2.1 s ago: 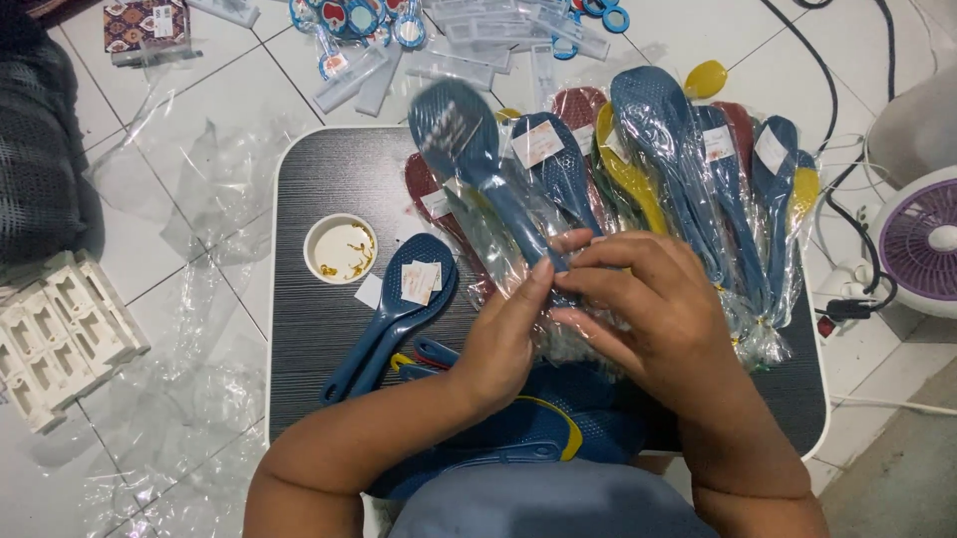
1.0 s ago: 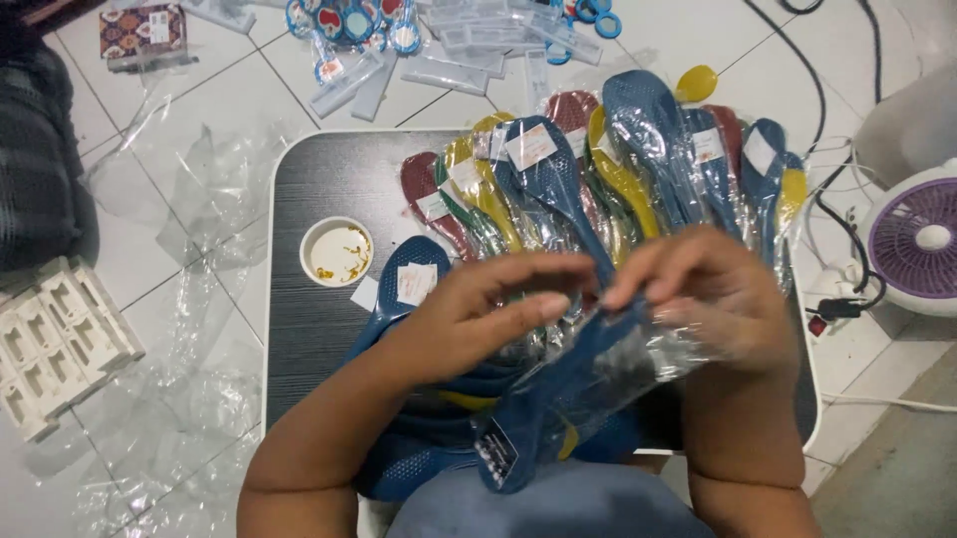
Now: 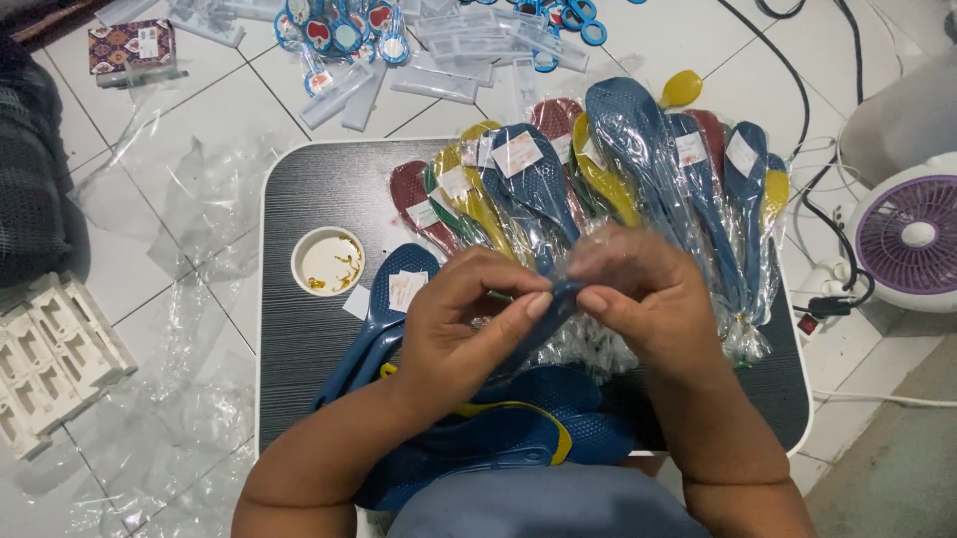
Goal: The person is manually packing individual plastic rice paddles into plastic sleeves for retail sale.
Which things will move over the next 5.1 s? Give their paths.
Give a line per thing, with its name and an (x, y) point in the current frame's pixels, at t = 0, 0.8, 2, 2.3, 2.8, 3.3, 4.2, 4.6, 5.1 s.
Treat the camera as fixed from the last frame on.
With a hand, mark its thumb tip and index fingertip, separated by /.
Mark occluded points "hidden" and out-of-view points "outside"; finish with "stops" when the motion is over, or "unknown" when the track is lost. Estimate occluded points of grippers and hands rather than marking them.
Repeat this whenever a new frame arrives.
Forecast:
blue rice paddle in clear plastic sleeve: (526, 338) (546, 384) (542, 366) (537, 362) (537, 349) (528, 345) (526, 353) (537, 347) (535, 350)
left hand: (541, 303)/(546, 284) (567, 367)/(564, 348) (571, 301)/(569, 287) (562, 295)/(560, 281) (530, 276)/(533, 262) (525, 280)/(519, 263) (542, 294)/(538, 264) (527, 280)/(530, 262) (537, 287)/(528, 275)
right hand: (572, 300)/(573, 271) (574, 355)/(586, 345) (590, 247)/(583, 262) (648, 216)/(629, 200) (605, 273)/(603, 258) (585, 273)/(583, 273) (557, 287)/(567, 281) (574, 281)/(584, 277) (561, 277)/(579, 267)

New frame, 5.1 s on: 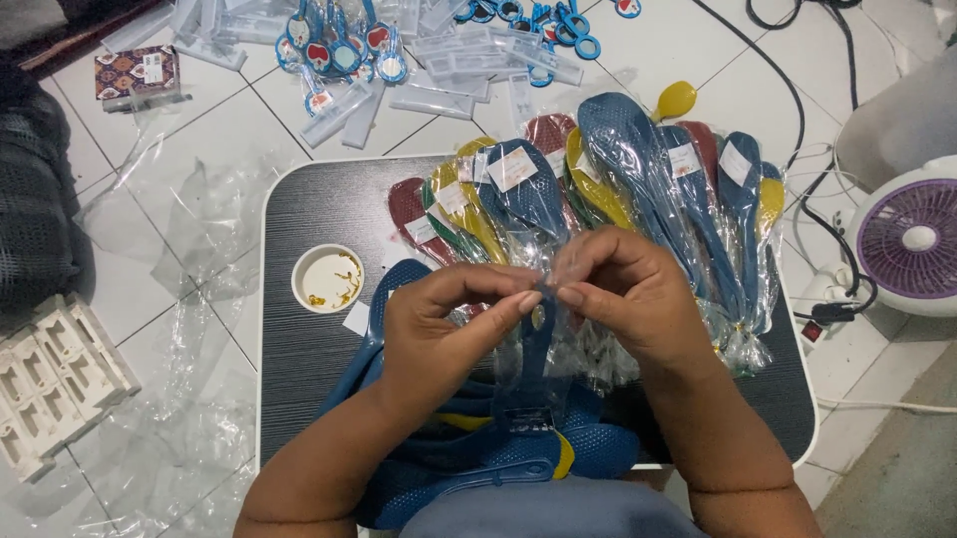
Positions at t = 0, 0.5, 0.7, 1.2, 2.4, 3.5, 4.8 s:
blue rice paddle in clear plastic sleeve: (531, 366) (535, 366) (535, 369) (533, 372) (535, 375) (449, 455) (390, 489)
left hand: (531, 303)/(522, 291) (528, 302)/(533, 289) (534, 311)/(527, 296) (534, 316)/(523, 297) (539, 310)/(514, 302) (570, 364)/(562, 361) (442, 426)/(418, 419)
right hand: (555, 292)/(573, 282) (554, 292)/(569, 288) (551, 299)/(564, 295) (551, 303)/(554, 303) (610, 333)/(595, 318) (614, 400)/(608, 386) (538, 440)/(526, 408)

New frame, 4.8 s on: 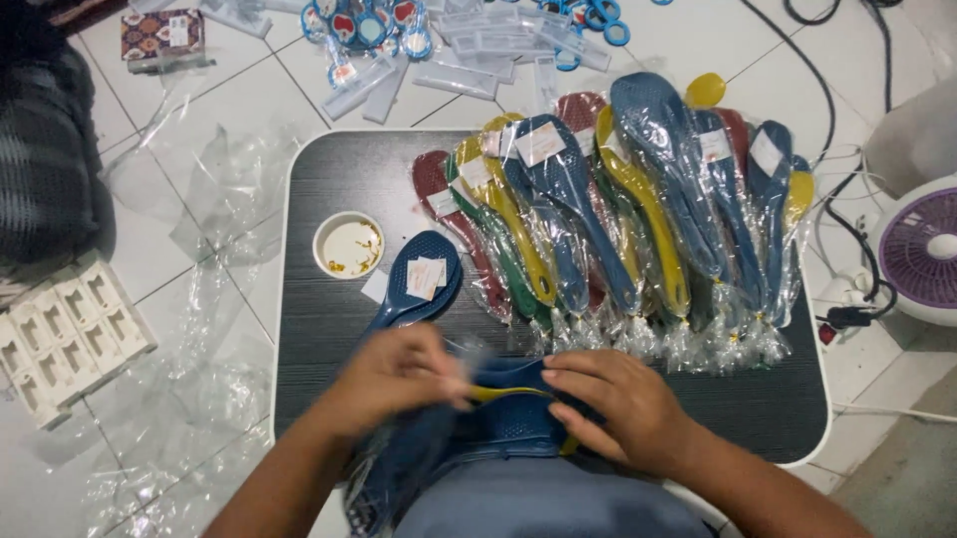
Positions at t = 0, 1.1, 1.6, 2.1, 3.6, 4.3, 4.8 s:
blue rice paddle in clear plastic sleeve: (407, 448) (269, 335) (295, 337) (300, 374) (548, 327) (546, 313) (542, 327)
left hand: (460, 391)/(437, 383) (128, 236)/(119, 266) (173, 253)/(165, 281) (181, 304)/(176, 333) (590, 274)/(572, 263) (568, 243)/(539, 246) (573, 247)/(546, 245)
right hand: (554, 412)/(545, 379) (362, 254)/(350, 247) (372, 256)/(353, 242) (381, 238)/(360, 247) (599, 287)/(623, 253) (589, 259)/(596, 239) (589, 251)/(601, 242)

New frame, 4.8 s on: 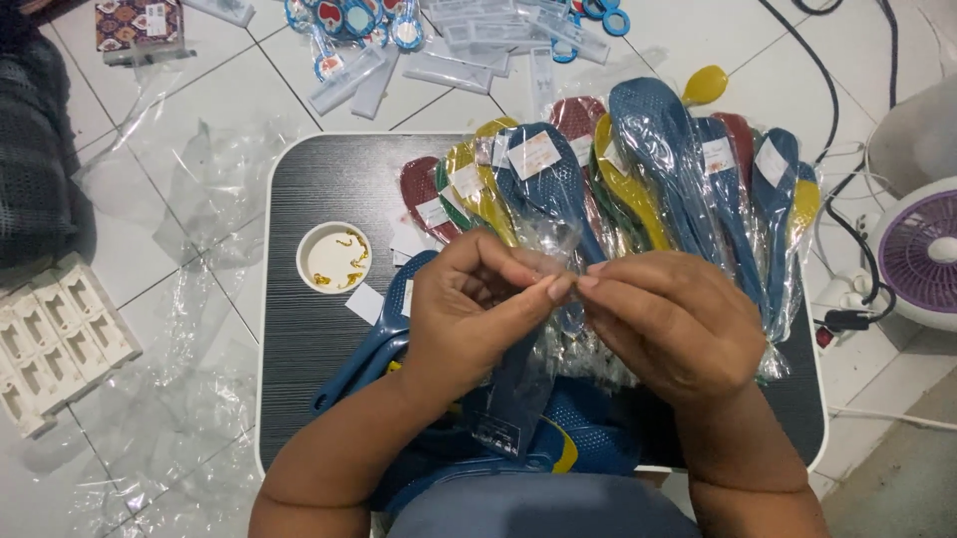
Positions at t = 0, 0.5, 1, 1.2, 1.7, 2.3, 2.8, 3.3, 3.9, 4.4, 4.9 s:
blue rice paddle in clear plastic sleeve: (523, 377) (526, 366) (526, 402) (534, 393) (529, 363) (542, 364) (541, 373) (535, 369) (534, 348) (539, 355) (537, 374)
left hand: (558, 289)/(529, 288) (566, 284)/(547, 276) (590, 332)/(574, 320) (596, 333)/(578, 311) (562, 289)/(548, 285) (571, 307)/(573, 283) (574, 299)/(584, 282) (565, 280)/(577, 266) (564, 279)/(569, 270) (563, 287)/(545, 249) (567, 281)/(577, 250)
right hand: (576, 293)/(587, 286) (588, 301)/(590, 289) (622, 348)/(609, 336) (614, 326)/(609, 309) (597, 309)/(599, 294) (586, 297)/(594, 278) (592, 289)/(598, 270) (592, 281)/(593, 266) (593, 290)/(587, 280) (593, 289)/(589, 274) (588, 271)/(596, 262)

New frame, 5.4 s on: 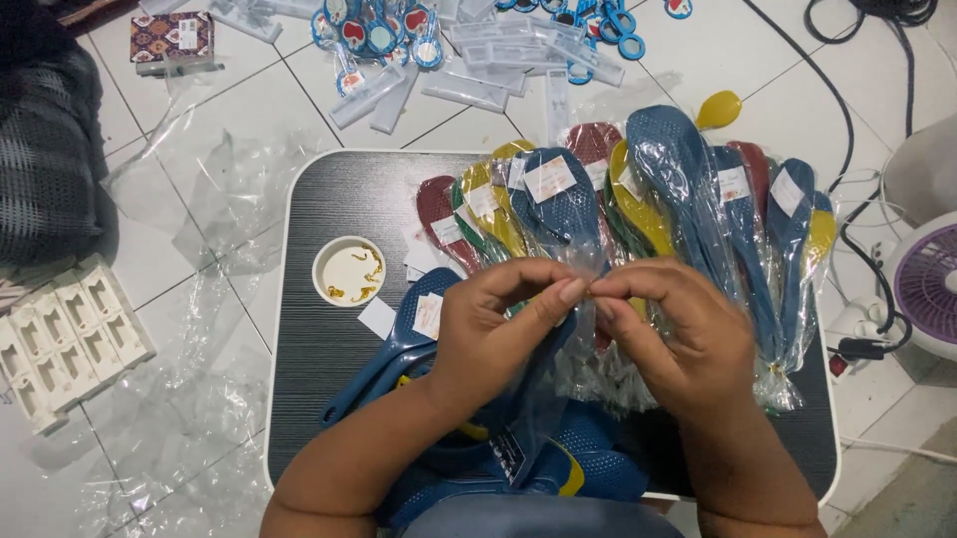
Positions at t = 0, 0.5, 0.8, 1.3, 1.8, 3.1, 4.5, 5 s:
blue rice paddle in clear plastic sleeve: (538, 392) (549, 394) (549, 396) (548, 403) (538, 393) (341, 437) (478, 484) (377, 487)
gold twist tie: (589, 290) (592, 306) (594, 311) hidden hidden hidden (526, 450) (526, 453)
left hand: (578, 285)/(578, 277) (577, 295)/(586, 284) (588, 305)/(589, 287) (589, 319)/(577, 303) (593, 320)/(585, 299) (312, 338)/(295, 339) (529, 478)/(521, 444) (520, 500)/(529, 478)
right hand: (600, 305)/(599, 295) (595, 319)/(599, 301) (598, 319)/(602, 306) (616, 321)/(624, 308) (600, 314)/(603, 307) (466, 331)/(463, 324) (538, 488)/(528, 460) (545, 470)/(541, 472)

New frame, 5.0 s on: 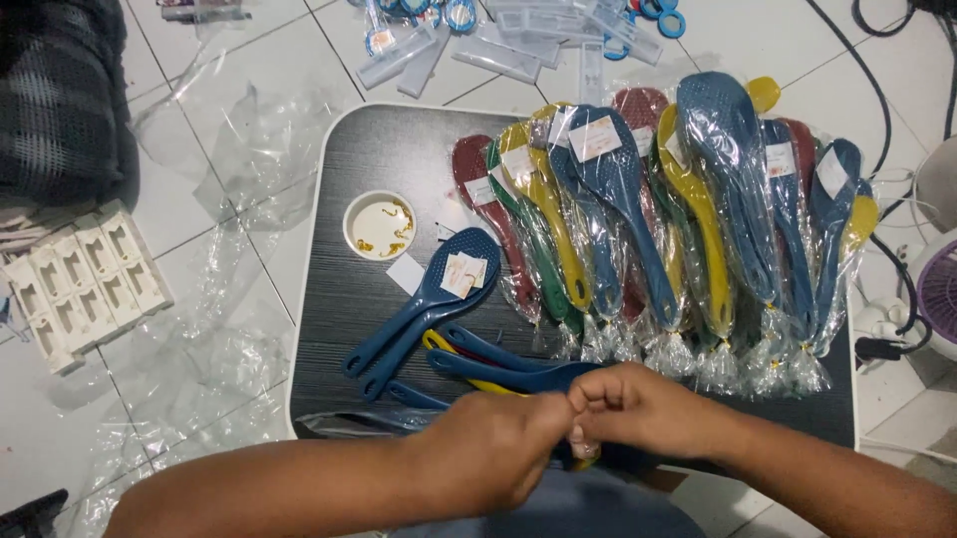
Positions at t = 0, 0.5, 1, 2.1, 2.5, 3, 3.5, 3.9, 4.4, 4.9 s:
blue rice paddle in clear plastic sleeve: (404, 430) (438, 476) (519, 432) (371, 417) (370, 412) (369, 408) (372, 404) (374, 407) (432, 391) (498, 375)
gold twist tie: (555, 407) (553, 411) (551, 415) (362, 348) (363, 337) (356, 326) (355, 321) (355, 320) (428, 291) (536, 285)
left hand: (546, 452)/(556, 431) (548, 434)/(544, 393) (550, 440)/(545, 421) (360, 354)/(359, 351) (366, 343)/(359, 336) (359, 329)/(353, 323) (353, 329)/(350, 323) (353, 327)/(348, 321) (426, 302)/(423, 291) (534, 299)/(528, 285)
right hand: (571, 427)/(565, 428) (570, 468)/(551, 428) (560, 437)/(563, 434) (482, 289)/(465, 272) (478, 290)/(478, 291) (462, 282)/(463, 282) (438, 274)/(438, 267) (434, 283)/(429, 272) (469, 282)/(462, 275) (566, 279)/(556, 262)

